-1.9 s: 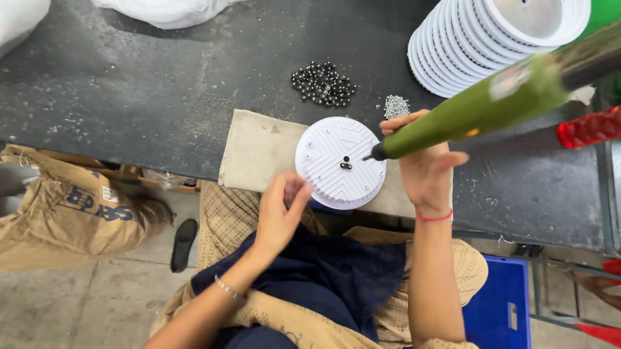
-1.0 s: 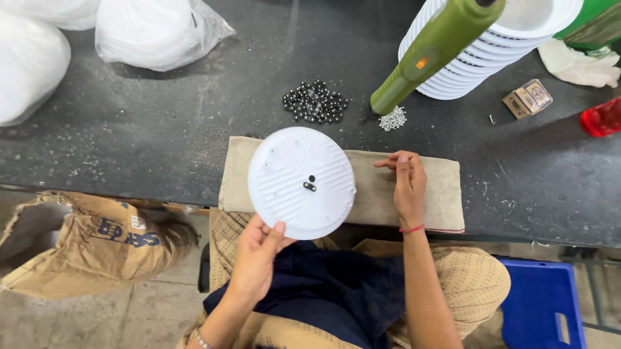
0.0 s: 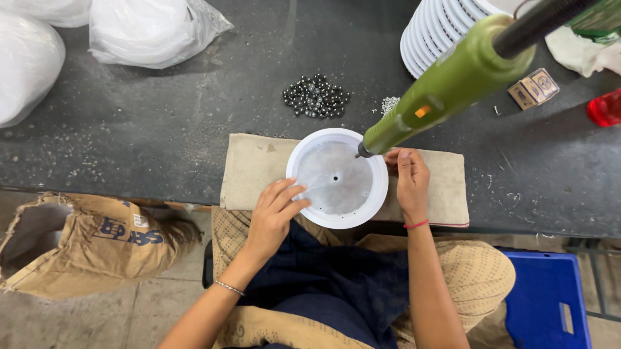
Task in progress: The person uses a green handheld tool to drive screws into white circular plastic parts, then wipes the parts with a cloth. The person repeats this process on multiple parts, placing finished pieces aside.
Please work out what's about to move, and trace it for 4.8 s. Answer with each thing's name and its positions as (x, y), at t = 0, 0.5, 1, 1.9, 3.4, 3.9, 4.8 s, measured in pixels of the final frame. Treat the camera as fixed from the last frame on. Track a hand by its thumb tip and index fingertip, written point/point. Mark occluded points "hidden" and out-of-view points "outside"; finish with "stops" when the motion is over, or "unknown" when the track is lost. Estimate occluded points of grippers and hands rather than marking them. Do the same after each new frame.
white round ribbed plastic housing: (337, 178) (332, 169) (295, 160) (314, 168) (339, 142) (329, 154) (329, 154)
smooth white plastic cover disc: (141, 23) (141, 23) (141, 23) (141, 23) (141, 23) (138, 15) (165, 40)
left hand: (296, 208)/(304, 201) (290, 205)/(300, 198) (249, 197)/(251, 179) (276, 190)/(282, 180) (338, 196)/(348, 185) (198, 30)/(175, 1) (198, 59)/(187, 53)
right hand: (405, 152)/(391, 156) (409, 140)/(392, 148) (367, 171)/(350, 161) (374, 174)/(367, 159) (391, 151)/(396, 140) (400, 157)/(400, 156) (383, 167)/(381, 165)

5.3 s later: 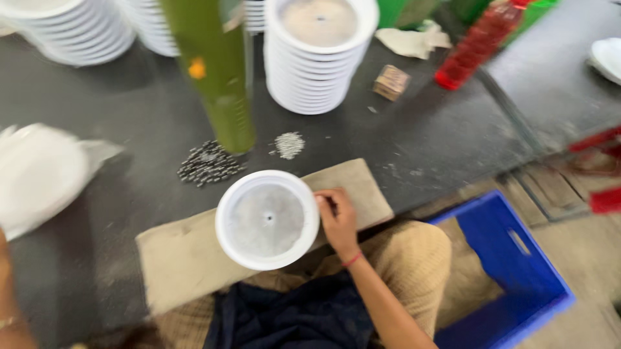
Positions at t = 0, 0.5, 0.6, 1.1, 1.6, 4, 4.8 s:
smooth white plastic cover disc: (34, 176) (68, 262) (154, 291) (233, 276) (267, 261) (187, 233) (189, 238)
small white wiping cloth: (413, 40) (413, 40) (413, 40) (413, 40) (413, 40) (463, 29) (430, 164)
left hand: (32, 177)/(31, 174) (54, 298)/(47, 297) (121, 318)/(117, 320) (197, 298)/(199, 295) (209, 283)/(214, 264) (139, 249)/(136, 241) (138, 267)/(133, 253)
right hand: (321, 199)/(318, 197) (320, 215)/(316, 210) (297, 238)/(283, 231) (313, 244)/(297, 232) (331, 242)/(317, 228) (517, 21)/(509, 14) (408, 227)/(399, 218)

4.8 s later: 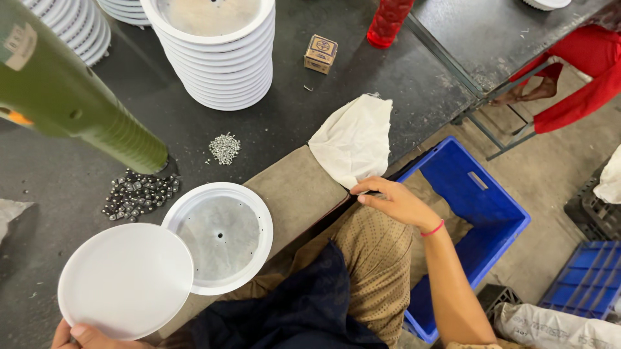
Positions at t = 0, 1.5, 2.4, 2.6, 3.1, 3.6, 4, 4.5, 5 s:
smooth white plastic cover disc: (126, 281) (228, 284) (243, 273) (239, 260) (249, 272) (262, 262) (261, 256) (289, 232) (291, 231)
small white wiping cloth: (355, 142) (336, 130) (424, 103) (437, 88) (378, 126) (376, 131) (384, 126) (389, 135) (302, 213)
left hand: (77, 327)/(70, 313) (169, 303)/(171, 287) (187, 273)/(184, 262) (198, 254)/(194, 245) (198, 268)/(195, 255) (222, 249)/(213, 238) (233, 246)/(216, 233) (262, 249)/(244, 230) (278, 265)/(250, 236)
right hand: (360, 201)/(352, 193) (335, 142)/(339, 134) (441, 108)/(443, 92) (436, 110)/(441, 97) (386, 134)/(387, 102) (372, 133)/(348, 114) (384, 128)/(380, 120) (383, 143)/(371, 128) (313, 208)/(302, 191)

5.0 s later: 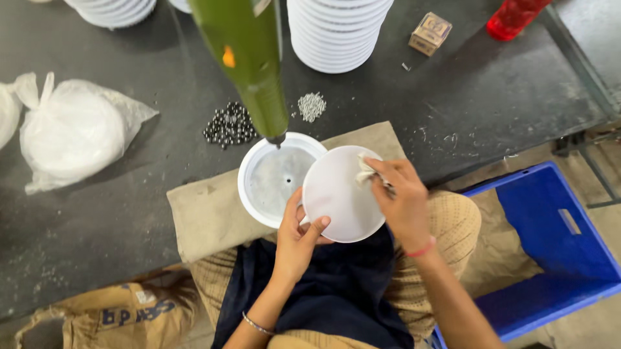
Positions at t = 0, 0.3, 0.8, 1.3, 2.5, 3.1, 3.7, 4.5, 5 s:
smooth white plastic cover disc: (345, 194) (330, 188) (319, 194) (294, 191) (269, 228) (269, 220) (286, 205) (277, 224) (323, 231)
small white wiping cloth: (367, 171) (291, 216) (310, 211) (304, 236) (363, 80) (322, 86) stops
left hand: (326, 219)/(307, 187) (310, 222)/(292, 184) (296, 224)/(281, 183) (275, 223)/(255, 192) (221, 234)/(220, 216) (220, 227)/(221, 208) (227, 239)/(228, 227) (220, 246)/(221, 224) (245, 241)/(240, 223)
right hand: (375, 176)/(370, 155) (324, 222)/(304, 206) (316, 231)/(296, 220) (329, 234)/(315, 220) (341, 88)/(339, 77) (333, 196)/(316, 176) (323, 212)/(316, 202) (331, 222)/(327, 208) (364, 229)/(358, 220)

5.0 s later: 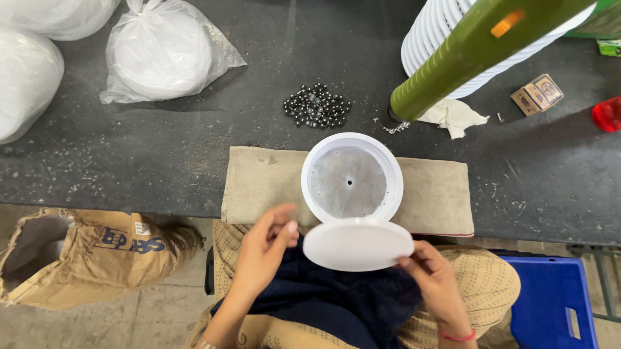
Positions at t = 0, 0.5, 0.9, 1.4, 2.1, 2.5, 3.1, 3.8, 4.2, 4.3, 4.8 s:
white round ribbed plastic housing: (351, 181) (355, 193) (356, 191) (356, 191) (356, 191) (356, 191) (356, 191) (347, 194) (341, 185) (352, 195) (317, 195)
smooth white plastic cover disc: (358, 244) (356, 268) (343, 270) (348, 238) (338, 228) (344, 199) (345, 188) (340, 193) (341, 200) (338, 212) hidden
left hand: (295, 227)/(293, 207) (305, 173)/(307, 150) (302, 150)/(300, 131) (249, 147)/(239, 140) (296, 227)/(292, 207) (304, 192)/(301, 176) (308, 186)/(302, 164) (329, 172)/(304, 157) (322, 203)/(308, 168) (317, 210)/(319, 183) (309, 239)/(323, 224)
right hand: (401, 260)/(398, 248) (403, 272)/(398, 263) (392, 276)/(387, 264) (393, 253)/(389, 243) (383, 250)/(387, 231) (388, 212)/(392, 199) (385, 207)/(390, 191) (376, 223)/(383, 213) (371, 215)/(393, 182) (366, 222)/(384, 180) (355, 235)/(340, 210)

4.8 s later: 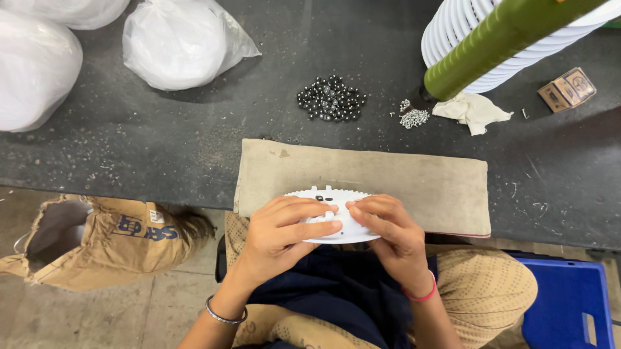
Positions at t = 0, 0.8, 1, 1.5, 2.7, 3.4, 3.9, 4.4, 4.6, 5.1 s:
white round ribbed plastic housing: (338, 212) (311, 210) (307, 213) (305, 211) (279, 215) (271, 212) (276, 213) (277, 211) (278, 211) (268, 206)
left hand: (321, 238)/(336, 224) (316, 242)/(321, 231) (318, 244)/(319, 231) (314, 244)/(319, 231) (305, 240)/(322, 225) (316, 238)/(320, 225) (305, 240)/(320, 223) (309, 240)/(318, 225) (307, 239)/(319, 224) (305, 244)/(314, 226)
right hand: (367, 235)/(353, 210) (355, 240)/(342, 213) (352, 241)/(340, 215) (352, 240)/(341, 215) (351, 241)/(341, 213) (343, 240)/(341, 211) (345, 243)/(341, 212) (346, 242)/(340, 212) (361, 239)/(345, 209) (342, 239)/(344, 212)

